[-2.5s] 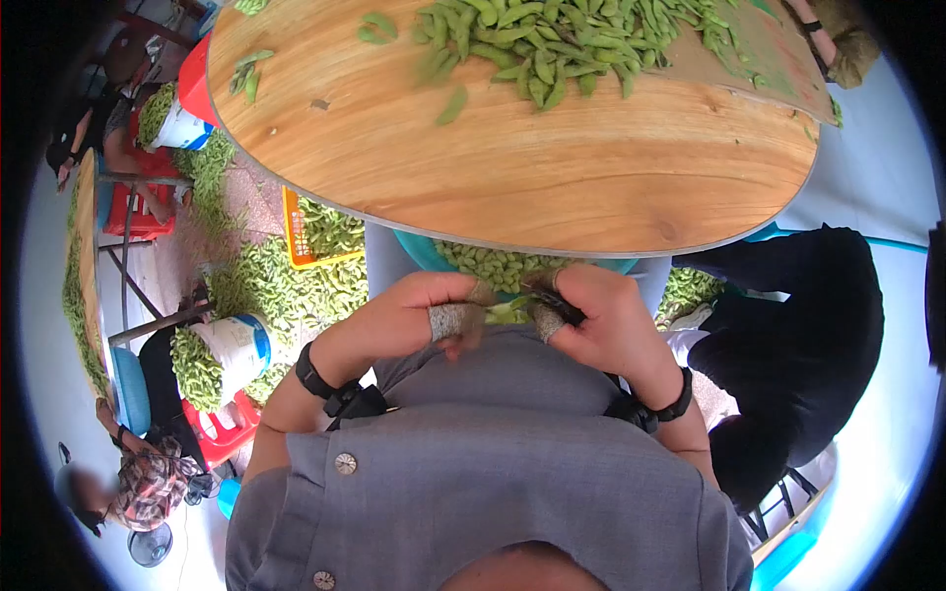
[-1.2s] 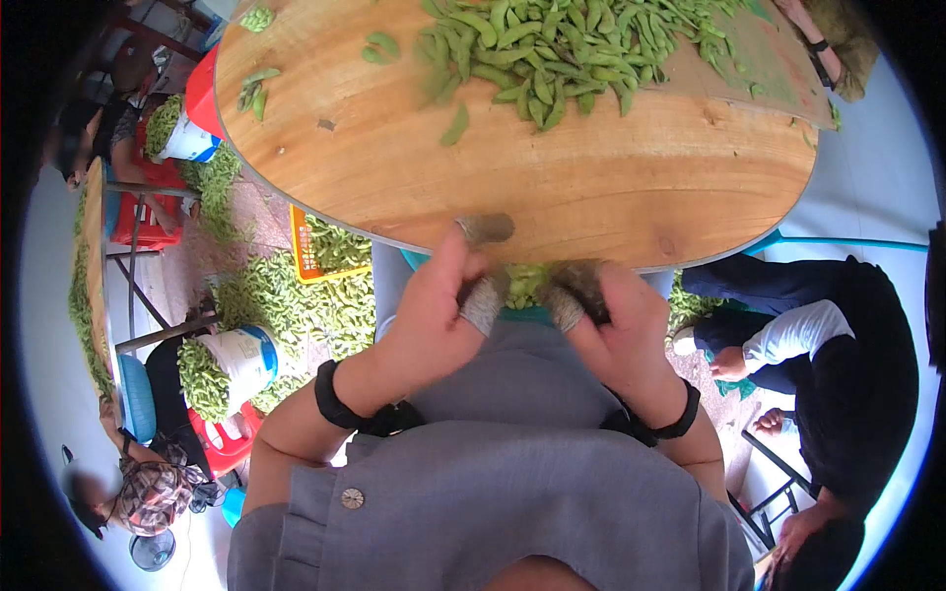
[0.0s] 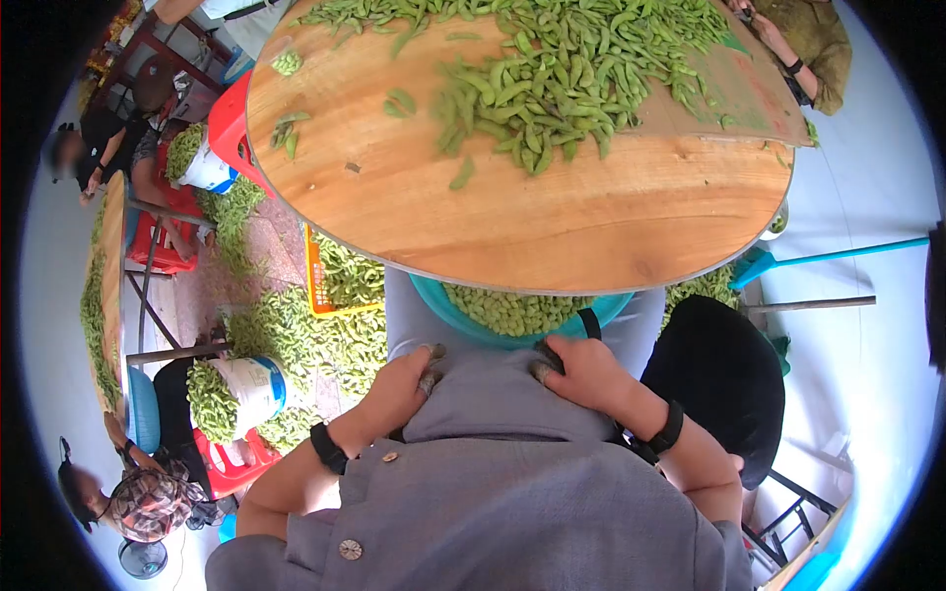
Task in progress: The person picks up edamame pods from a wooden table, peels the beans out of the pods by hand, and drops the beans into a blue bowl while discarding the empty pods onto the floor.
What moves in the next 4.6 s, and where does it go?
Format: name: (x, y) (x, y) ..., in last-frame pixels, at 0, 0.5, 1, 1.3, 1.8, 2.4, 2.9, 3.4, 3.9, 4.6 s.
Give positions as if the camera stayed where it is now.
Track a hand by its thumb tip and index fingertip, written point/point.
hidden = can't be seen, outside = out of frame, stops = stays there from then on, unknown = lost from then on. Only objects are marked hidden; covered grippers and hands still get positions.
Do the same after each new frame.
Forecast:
small black knife: (548, 356) (534, 327) (549, 328) (542, 360) (553, 330) (540, 294) (533, 292) (560, 313) (531, 321) (448, 343)
left hand: (429, 382)/(434, 359) (430, 347)/(435, 321) (484, 353)/(492, 331) (446, 331)/(447, 320) (494, 287)/(493, 278) (405, 341)/(396, 327) (392, 371)/(394, 346) (382, 365)/(386, 335) (448, 346)/(471, 318) (447, 361)/(462, 343)
right hand: (539, 372)/(554, 355) (548, 331)/(551, 324) (554, 335)/(560, 323) (544, 367)/(557, 358) (569, 337)/(573, 328) (534, 302)/(540, 277) (526, 296)/(529, 270) (541, 305)/(542, 290) (531, 273)/(528, 251) (454, 355)/(440, 336)

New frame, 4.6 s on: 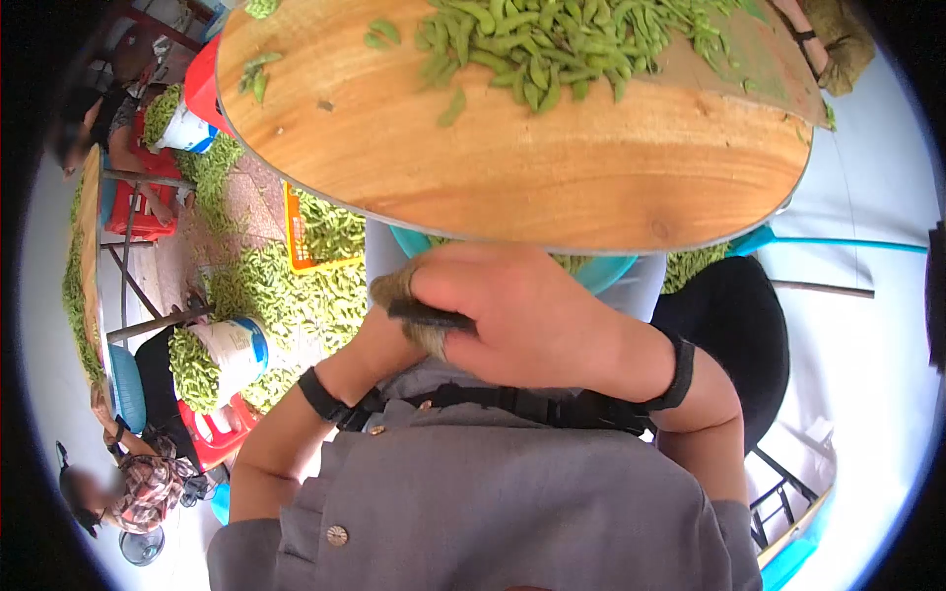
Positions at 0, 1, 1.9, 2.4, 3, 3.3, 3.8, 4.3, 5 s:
small black knife: (432, 316) (574, 77) (609, 135) (574, 200) (576, 216) (576, 221) (576, 216) (572, 200) (446, 101)
green edamame pod: hidden hidden (517, 126) (530, 170) (539, 197) (542, 202) (544, 189) (530, 199) hidden
green edamame pod: (452, 106) (452, 106) (452, 106) (452, 106) (452, 106) (452, 106) (452, 106) (452, 106) (473, 156)
left hand: (431, 325)/(448, 305) (474, 275)/(523, 217) (506, 153)/(517, 162) (513, 205)/(530, 193) (518, 231)/(526, 217) (512, 217)/(525, 231) (519, 216)/(525, 224) (498, 224)/(514, 207) (325, 182)/(311, 140)
right hand: (440, 332)/(422, 307) (564, 103)/(588, 96) (581, 139)/(588, 95) (573, 235)/(551, 195) (580, 242)/(540, 194) (579, 240)/(543, 207) (574, 244)/(545, 205) (552, 222)/(572, 204) (449, 123)/(467, 107)

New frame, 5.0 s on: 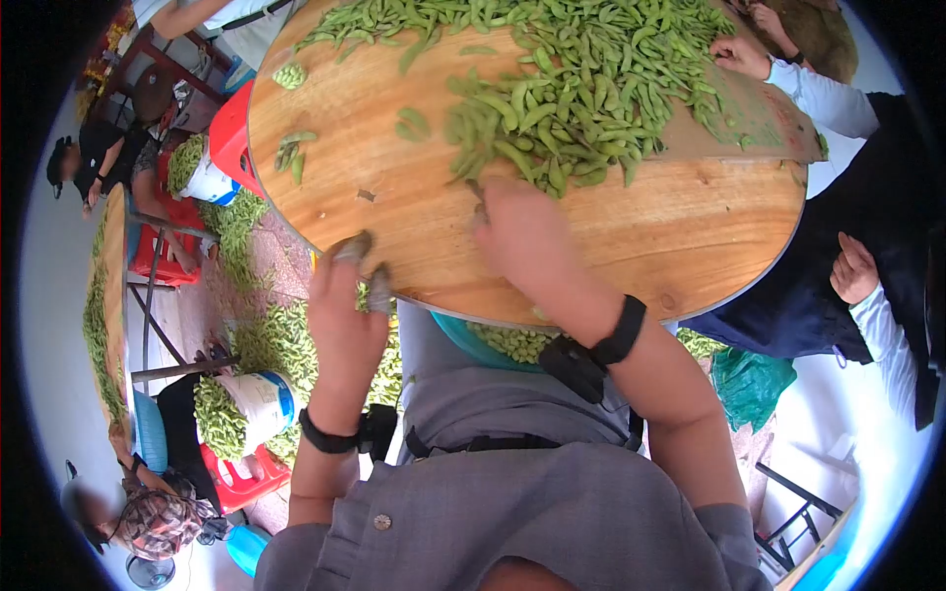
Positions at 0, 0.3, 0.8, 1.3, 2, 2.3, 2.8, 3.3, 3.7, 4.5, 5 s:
small black knife: (479, 199) (561, 247) (586, 214) (552, 276) (578, 311) (582, 313) (589, 318) (589, 314) (583, 331) (606, 299) (573, 313)
green edamame pod: (505, 249) (514, 270) (478, 269) (519, 280) (537, 286) (545, 303) (548, 304) (546, 297) (553, 311) (556, 309) (541, 329)
left hand: (379, 278)/(364, 240) (493, 285)/(498, 265) (491, 278)/(503, 249) (494, 300)/(503, 278) (525, 309)/(533, 307) (536, 314)/(539, 300) (541, 321)/(550, 318) (538, 316)/(544, 308) (550, 320)/(563, 322) (555, 315)/(554, 324) (514, 347)/(529, 326)
right hand: (483, 220)/(497, 205) (541, 280)/(545, 271) (572, 223)/(589, 214) (529, 294)/(531, 269) (573, 331)/(559, 291) (581, 327)/(550, 291) (589, 339)/(558, 297) (592, 343)/(557, 295) (578, 324)/(553, 304) (582, 310)/(575, 306) (566, 329)/(573, 303)

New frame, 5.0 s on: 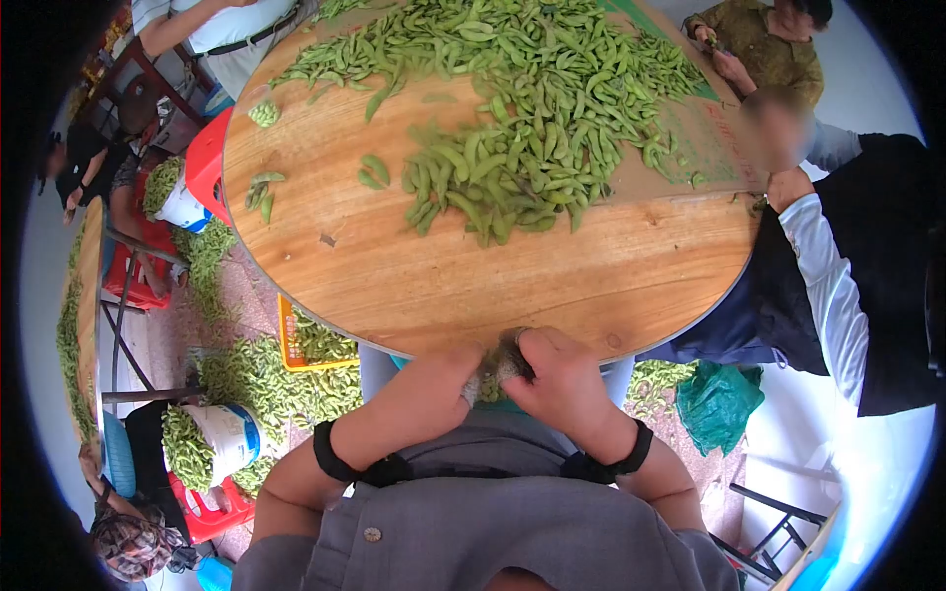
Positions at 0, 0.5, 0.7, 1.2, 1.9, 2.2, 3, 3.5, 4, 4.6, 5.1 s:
small black knife: (516, 355) (543, 189) (560, 201) (564, 283) (536, 347) (532, 346) (523, 350) (564, 181) (539, 284) (524, 328) (523, 331)
brown-tipped edamame pod: hidden hidden hidden (508, 317) (484, 301) (496, 312) (487, 333) hidden hidden hidden hidden
green edamame pod: hidden hidden hidden hidden hidden hidden hidden hidden (489, 270) (489, 313) (495, 322)
left hand: (462, 386)/(476, 367) (288, 339)/(285, 328) (288, 314)/(277, 289) (494, 336)/(499, 322) (472, 334)/(481, 326) (481, 344)/(489, 333) (463, 335)/(499, 342) (300, 335)/(299, 312) (453, 306)/(463, 288) (472, 335)/(486, 321) (478, 339)/(480, 329)
right hand: (510, 370)/(515, 346) (538, 199)/(552, 193) (542, 211)/(550, 203) (529, 301)/(524, 290) (523, 371)/(518, 337) (529, 371)/(516, 341) (522, 369)/(493, 337) (548, 193)/(563, 180) (506, 293)/(516, 271) (526, 352)/(500, 304) (521, 345)/(492, 311)

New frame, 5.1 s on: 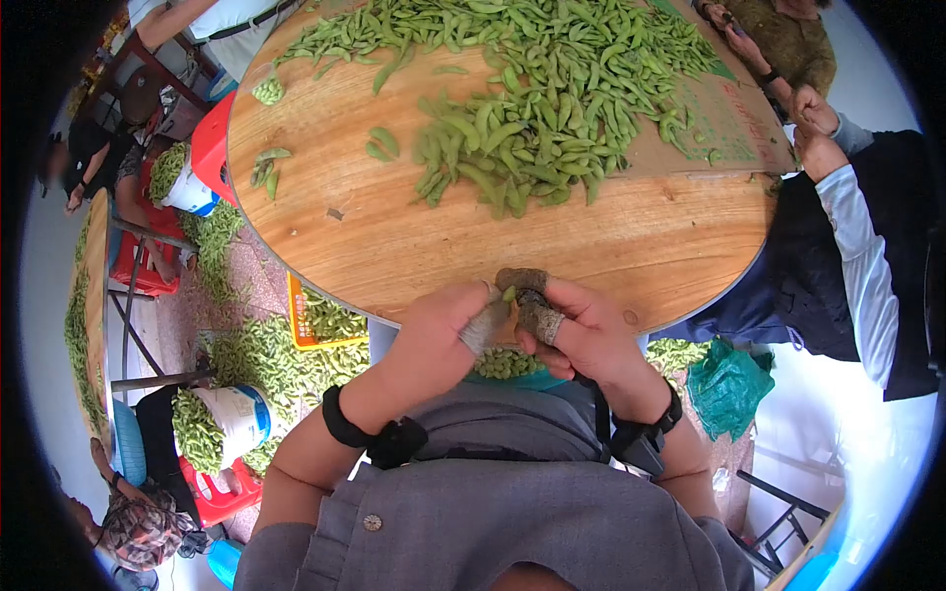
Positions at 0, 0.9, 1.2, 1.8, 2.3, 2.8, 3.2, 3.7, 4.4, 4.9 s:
small black knife: (538, 306) (556, 337) (537, 342) (553, 177) (580, 250) (529, 359) (555, 324) (554, 320) (543, 324) (551, 322)
green edamame pod: (508, 295) (520, 350) (502, 345) hidden hidden hidden hidden hidden hidden hidden
green edamame pod: hidden hidden hidden hidden (532, 257) (494, 270) (516, 298) (515, 300) (511, 312) (512, 295)
left hand: (490, 313)/(493, 303) (505, 344)/(516, 360) (491, 338)/(488, 355) (285, 307)/(274, 278) (503, 263)/(515, 233) (488, 296)/(495, 280) (507, 321)/(520, 323) (502, 325)/(511, 318) (495, 323)/(491, 317) (487, 319)/(501, 303)
right hand: (536, 320)/(505, 284) (537, 368)/(537, 333) (523, 360)/(530, 336) (556, 191)/(562, 174) (555, 262)/(552, 238) (532, 371)/(532, 341) (554, 349)/(534, 302) (559, 345)/(527, 282) (540, 337)/(515, 316) (547, 340)/(523, 312)

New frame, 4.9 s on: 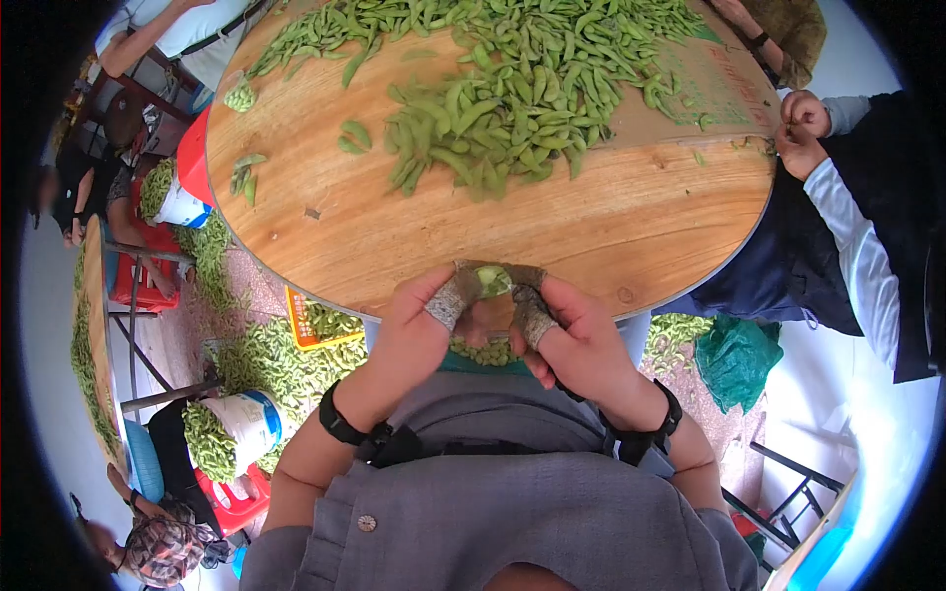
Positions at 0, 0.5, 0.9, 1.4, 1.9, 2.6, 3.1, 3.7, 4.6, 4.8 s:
small black knife: (535, 306) (511, 320) (466, 193) (501, 272) (528, 275) (533, 334) (529, 313) (528, 338) (525, 375) (591, 365)
green edamame pod: (492, 281) (456, 301) hidden hidden hidden hidden hidden hidden hidden hidden
green edamame pod: hidden hidden hidden (458, 251) (473, 273) (497, 319) (497, 289) (490, 358) hidden hidden
green edamame pod: hidden hidden hidden hidden hidden hidden hidden hidden (505, 291) (557, 271)
left hand: (469, 307)/(483, 290) (438, 339)/(462, 303) (273, 314)/(261, 275) (448, 283)/(461, 268) (464, 307)/(472, 298) (481, 359)/(486, 348) (479, 324)/(477, 310) (454, 387)/(476, 377) (464, 316)/(483, 281) (526, 316)/(540, 275)
right hand: (532, 325)/(505, 298) (512, 342)/(519, 317) (460, 209)/(468, 189) (484, 290)/(478, 279) (512, 290)/(500, 270) (522, 331)/(490, 310) (519, 323)/(494, 301) (516, 371)/(522, 344) (521, 390)/(520, 370) (567, 374)/(573, 357)

